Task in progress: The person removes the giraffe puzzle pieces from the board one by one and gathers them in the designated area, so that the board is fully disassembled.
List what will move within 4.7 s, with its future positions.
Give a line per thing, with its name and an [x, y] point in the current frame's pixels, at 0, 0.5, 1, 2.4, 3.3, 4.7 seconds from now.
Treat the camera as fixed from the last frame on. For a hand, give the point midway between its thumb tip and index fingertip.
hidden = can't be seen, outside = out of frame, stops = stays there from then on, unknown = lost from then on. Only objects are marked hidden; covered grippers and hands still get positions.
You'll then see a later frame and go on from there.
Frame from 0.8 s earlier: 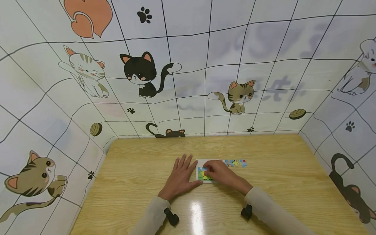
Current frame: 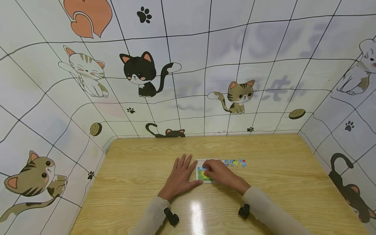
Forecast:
blue puzzle piece with green and yellow edge: [201, 170] [201, 170] [202, 170] [225, 165] [226, 169] [226, 169]
right hand: [205, 170] [206, 169] [207, 169] [231, 165] [231, 169] [231, 169]

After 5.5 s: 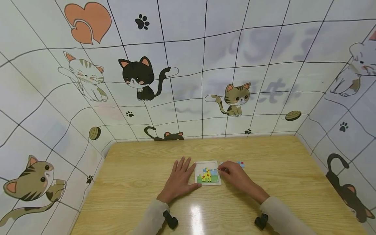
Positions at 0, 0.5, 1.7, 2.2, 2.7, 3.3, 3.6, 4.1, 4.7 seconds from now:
yellow giraffe body puzzle piece: [207, 173] [207, 173] [207, 173] [208, 173] [207, 173] [208, 173] [209, 170] [217, 165] [230, 166]
right hand: [221, 172] [216, 171] [209, 173] [209, 173] [210, 170] [209, 169] [211, 166] [222, 163] [234, 163]

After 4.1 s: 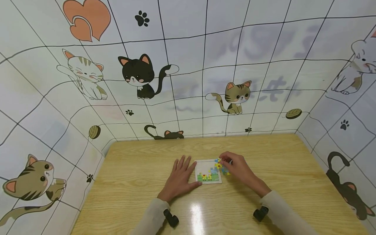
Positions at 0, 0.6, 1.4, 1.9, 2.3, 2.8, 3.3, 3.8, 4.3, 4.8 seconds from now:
yellow giraffe body puzzle piece: [218, 164] [230, 164] [235, 170] [234, 170] [233, 170] [233, 170] [233, 170] [233, 170] hidden hidden
right hand: [222, 161] [235, 161] [240, 168] [238, 169] [238, 169] [238, 169] [238, 169] [237, 169] [230, 170] [223, 171]

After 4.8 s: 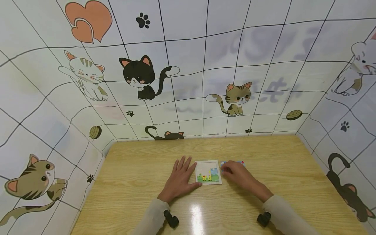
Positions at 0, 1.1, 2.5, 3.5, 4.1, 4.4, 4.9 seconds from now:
light blue sky puzzle piece: [214, 172] [215, 172] [231, 166] [238, 164] stops
right hand: [223, 172] [218, 173] [233, 163] [242, 163] stops

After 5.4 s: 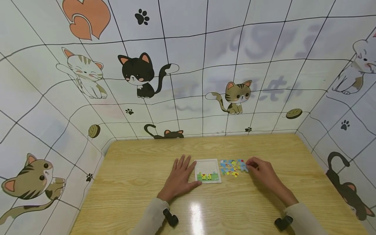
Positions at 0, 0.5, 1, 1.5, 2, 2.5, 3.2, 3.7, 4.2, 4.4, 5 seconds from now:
right hand: [249, 166] [248, 169] [247, 167] [239, 166] [226, 169] [216, 170] [206, 177] stops

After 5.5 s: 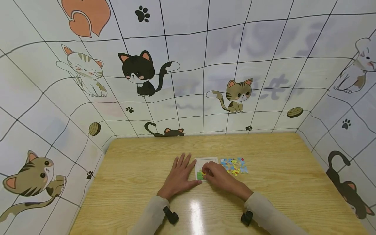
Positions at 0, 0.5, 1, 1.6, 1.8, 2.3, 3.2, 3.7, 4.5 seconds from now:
green grass corner puzzle piece: [200, 175] [204, 170] [218, 167] [228, 171] [228, 174] [227, 176] [227, 177] [227, 178] hidden
right hand: [205, 175] [209, 170] [224, 167] [234, 171] [234, 173] [232, 175] [231, 177] [229, 175] [217, 174]

